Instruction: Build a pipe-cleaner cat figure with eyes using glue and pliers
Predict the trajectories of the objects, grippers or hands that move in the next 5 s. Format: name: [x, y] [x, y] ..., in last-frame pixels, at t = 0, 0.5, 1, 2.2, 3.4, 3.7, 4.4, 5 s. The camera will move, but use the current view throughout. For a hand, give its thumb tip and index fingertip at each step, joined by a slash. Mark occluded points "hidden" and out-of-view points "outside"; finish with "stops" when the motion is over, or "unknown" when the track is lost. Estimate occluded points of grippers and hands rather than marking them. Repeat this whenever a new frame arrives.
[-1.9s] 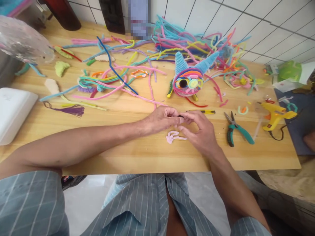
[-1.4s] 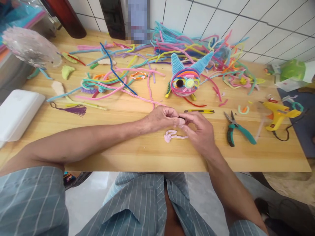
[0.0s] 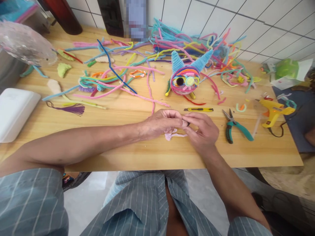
small black pipe-cleaner disc: [187, 123] [186, 123] [188, 124] [187, 124] [188, 125] [189, 124] [187, 123] [190, 114]
left hand: [190, 125]/[182, 125] [187, 126]/[182, 127] [191, 130]/[183, 126] [191, 128]/[182, 126] [193, 125]/[179, 127] [193, 125]/[180, 127] [189, 125]/[179, 124] [198, 117]/[187, 118]
right hand: [182, 123]/[181, 117] [180, 127]/[177, 117] [182, 124]/[180, 119] [181, 123]/[181, 120] [180, 124]/[177, 118] [180, 124]/[178, 118] [181, 123]/[178, 116] [214, 121]/[219, 111]

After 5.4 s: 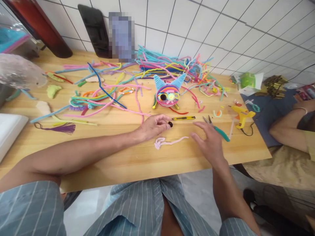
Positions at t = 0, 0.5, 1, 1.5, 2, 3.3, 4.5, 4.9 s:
small black pipe-cleaner disc: [170, 124] [176, 124] [176, 125] [180, 99] [179, 96] [179, 128] stops
left hand: [172, 128]/[171, 122] [164, 120]/[164, 125] [165, 125]/[162, 129] [165, 127]/[162, 131] [164, 129]/[162, 132] [162, 111]/[156, 109] [168, 125]/[172, 126] [171, 128]/[172, 130]
right hand: [192, 132]/[193, 124] [178, 128]/[177, 123] [175, 126]/[176, 124] [179, 103]/[179, 99] [177, 98]/[177, 94] [189, 128]/[187, 122] [227, 136]/[222, 133] [222, 135]/[221, 133]

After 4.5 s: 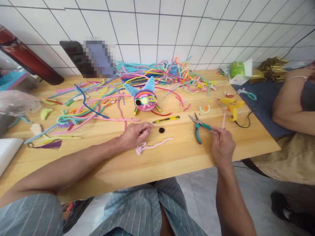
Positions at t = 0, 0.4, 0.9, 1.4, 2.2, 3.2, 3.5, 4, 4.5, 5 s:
left hand: [148, 129]/[153, 129] [152, 131]/[156, 133] [152, 131]/[157, 132] [156, 135]/[159, 139] [159, 138]/[155, 143] [156, 139]/[152, 145] [157, 139]/[155, 144] [159, 141]/[156, 144] [157, 129]/[159, 132] [156, 131]/[156, 136]

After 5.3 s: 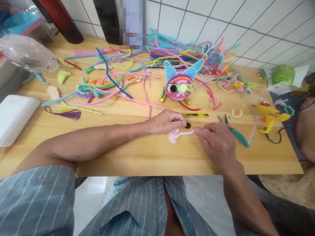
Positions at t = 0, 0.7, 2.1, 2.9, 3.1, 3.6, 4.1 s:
pale pink bent pipe cleaner: [180, 134] [181, 106] [189, 115] [186, 119] [189, 120] [187, 120] [188, 125]
left hand: [187, 125]/[184, 129] [184, 127]/[182, 133] [190, 116]/[179, 127] [185, 98]/[179, 110] [189, 98]/[182, 112] [193, 93]/[175, 110] [192, 124]/[185, 129]
right hand: [197, 128]/[193, 129] [180, 107]/[176, 108] [184, 109]/[184, 108] [181, 119]/[185, 120] [184, 121]/[186, 124] [186, 122]/[184, 124] [184, 121]/[186, 135]

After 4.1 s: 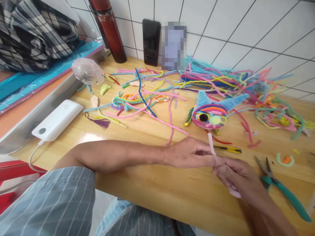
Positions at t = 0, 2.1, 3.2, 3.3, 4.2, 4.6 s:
pale pink bent pipe cleaner: [217, 164] [206, 155] [224, 179] [229, 174] [226, 160] [230, 151]
left hand: [227, 171]/[213, 171] [225, 168]/[203, 168] [232, 165]/[200, 166] [230, 163]/[200, 163] [228, 171]/[218, 168] [222, 151]/[201, 146]
right hand: [213, 161]/[211, 175] [210, 166]/[214, 181] [219, 176]/[217, 179] [224, 171]/[222, 178] [228, 158]/[226, 159] [238, 154]/[237, 146]

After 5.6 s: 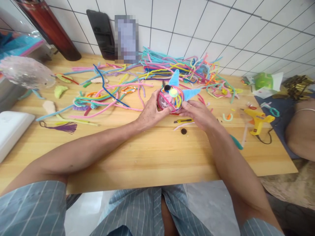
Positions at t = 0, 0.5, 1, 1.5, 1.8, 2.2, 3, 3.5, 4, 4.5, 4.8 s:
pipe-cleaner cat figure with blue ears: [172, 98] [171, 101] [172, 103] [174, 103] [176, 105] [175, 102] [176, 103] stops
yellow hot glue gun: [259, 119] [259, 119] [259, 119] [277, 107] [295, 96] [225, 106] [208, 106] [203, 107] [199, 108] stops
right hand: [179, 102]/[177, 107] [179, 121]/[175, 118] [257, 127]/[269, 132] unknown

